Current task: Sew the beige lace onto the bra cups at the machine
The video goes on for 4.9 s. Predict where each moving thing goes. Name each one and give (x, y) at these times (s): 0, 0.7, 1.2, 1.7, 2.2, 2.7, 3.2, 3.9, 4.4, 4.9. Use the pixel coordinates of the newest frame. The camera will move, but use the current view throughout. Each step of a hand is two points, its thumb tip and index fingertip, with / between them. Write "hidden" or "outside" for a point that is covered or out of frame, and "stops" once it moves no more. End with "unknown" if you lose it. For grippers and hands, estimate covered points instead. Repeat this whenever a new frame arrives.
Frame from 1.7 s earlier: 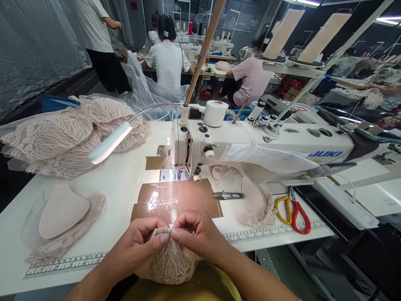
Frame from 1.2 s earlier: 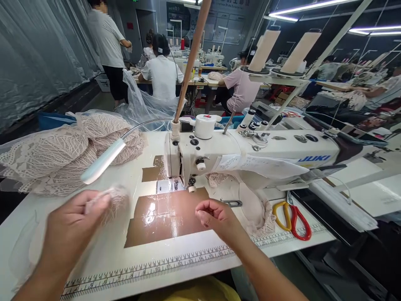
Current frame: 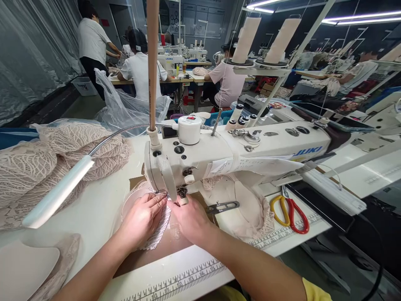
beige lace bra cup: (145, 217) (145, 208) (116, 231) (116, 231) (116, 227) (52, 257) stops
beige lace bra cup: (33, 271) (33, 271) (47, 280) (64, 291) (155, 293) (199, 240) (158, 272) (174, 297) (168, 285) (181, 255)
left hand: (163, 208)/(170, 200) (161, 206)/(164, 196) (56, 242)/(45, 222) outside (123, 260)/(130, 239) (131, 297)/(126, 248) outside/(138, 286) outside/(163, 297) (120, 284)/(143, 262) outside
right hand: (180, 211)/(167, 201) (182, 213)/(169, 204) (178, 210)/(168, 204) outside/(110, 292) (173, 290)/(159, 270) outside (192, 282)/(192, 284) (180, 289)/(188, 255) (187, 272)/(196, 280) (200, 248)/(204, 246)

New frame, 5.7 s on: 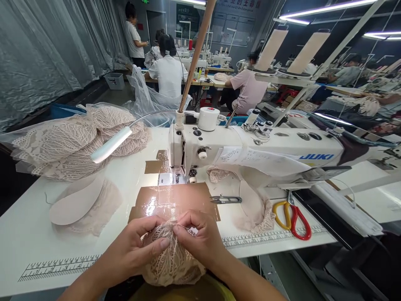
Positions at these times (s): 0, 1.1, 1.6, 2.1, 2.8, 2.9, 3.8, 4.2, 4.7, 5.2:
beige lace bra cup: (170, 255) hidden (156, 196) (157, 188) (158, 184) (158, 183) (154, 189) (157, 225) (157, 224) (159, 219)
right hand: (177, 228)/(179, 236) (199, 198)/(196, 196) (188, 202)/(181, 202) (183, 191)/(177, 188) (189, 197)/(178, 190) (190, 198)/(179, 192) (184, 197)/(175, 194) (177, 207)/(175, 206) (165, 235)/(175, 227) (164, 233)/(175, 225)

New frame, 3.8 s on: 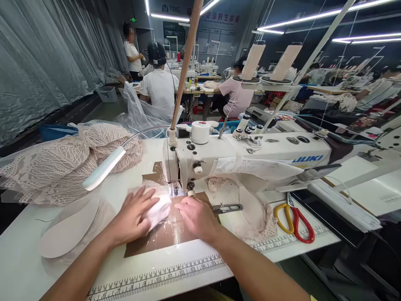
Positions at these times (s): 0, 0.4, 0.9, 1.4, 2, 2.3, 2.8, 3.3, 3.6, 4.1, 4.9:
beige lace bra cup: (152, 205) (158, 245) (158, 244) (159, 239) (158, 244) (157, 243) (158, 242) (156, 241) (156, 239) (155, 242) (162, 239)
left hand: (146, 219)/(161, 201) (158, 210)/(162, 197) (151, 225)/(144, 229) (154, 213)/(153, 208) (153, 226)/(144, 233) (158, 227)/(164, 222) (152, 211)/(155, 204) (171, 211)/(171, 210) (166, 205)/(155, 200) (155, 194)/(155, 192) (171, 215)/(177, 199)
right hand: (184, 210)/(175, 208) (178, 222)/(175, 221) (167, 256)/(177, 244) (165, 254)/(177, 243) (166, 255)/(177, 242) (165, 253)/(176, 244) (166, 254)/(178, 242) (166, 255)/(177, 242) (166, 255)/(176, 242) (166, 254)/(176, 243) (186, 210)/(179, 209)

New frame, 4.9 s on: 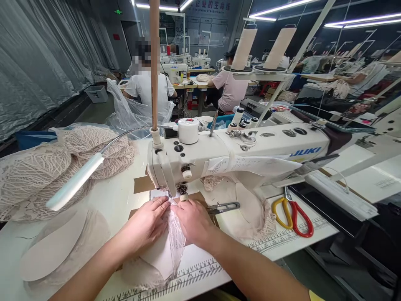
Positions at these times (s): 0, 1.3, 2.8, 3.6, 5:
beige lace bra cup: (157, 247) (143, 229) (141, 228) (142, 225) (141, 199)
left hand: (165, 220)/(171, 202) (161, 225)/(161, 231) (170, 236)/(175, 227) (164, 228)/(172, 215) (154, 203)/(166, 201)
right hand: (181, 213)/(174, 212) (179, 215)/(171, 213) (190, 239)/(178, 236) (194, 236)/(184, 235) (184, 211)/(175, 208)

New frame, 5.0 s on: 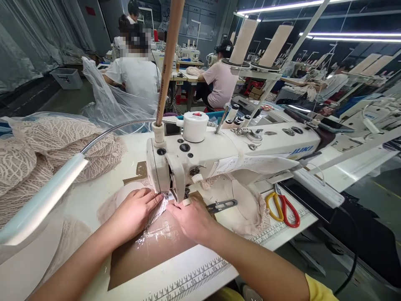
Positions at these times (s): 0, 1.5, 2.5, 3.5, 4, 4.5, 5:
beige lace bra cup: (133, 204) (142, 230) (144, 225) (141, 211) (141, 207) stops
left hand: (148, 208)/(162, 204) (155, 213)/(158, 213) (155, 215)/(167, 204) (159, 210)/(166, 203) (160, 217)/(162, 206) (160, 216)/(167, 211) (163, 219)/(167, 208)
right hand: (183, 214)/(172, 211) (180, 205)/(177, 207) (177, 210)/(167, 202) (178, 212)/(170, 209) (177, 206)/(169, 202) (175, 215)/(166, 211) (176, 211)/(167, 204)

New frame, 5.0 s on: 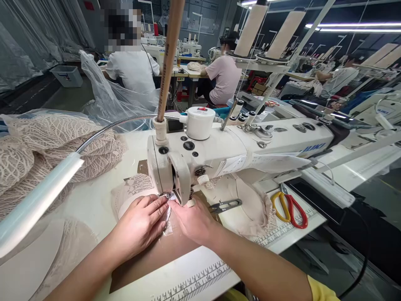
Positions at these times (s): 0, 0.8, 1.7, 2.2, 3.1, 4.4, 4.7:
left hand: (165, 220)/(169, 208) (157, 229)/(165, 227) (163, 219)/(161, 223) (163, 217)/(162, 222) (164, 218)/(167, 221) (165, 212)/(163, 215) (156, 223)/(166, 213)
right hand: (179, 211)/(169, 203) (172, 219)/(171, 219) (175, 218)/(170, 220) (175, 225)/(173, 227) (177, 222)/(175, 225) (181, 209)/(170, 202) (179, 206)/(173, 202)

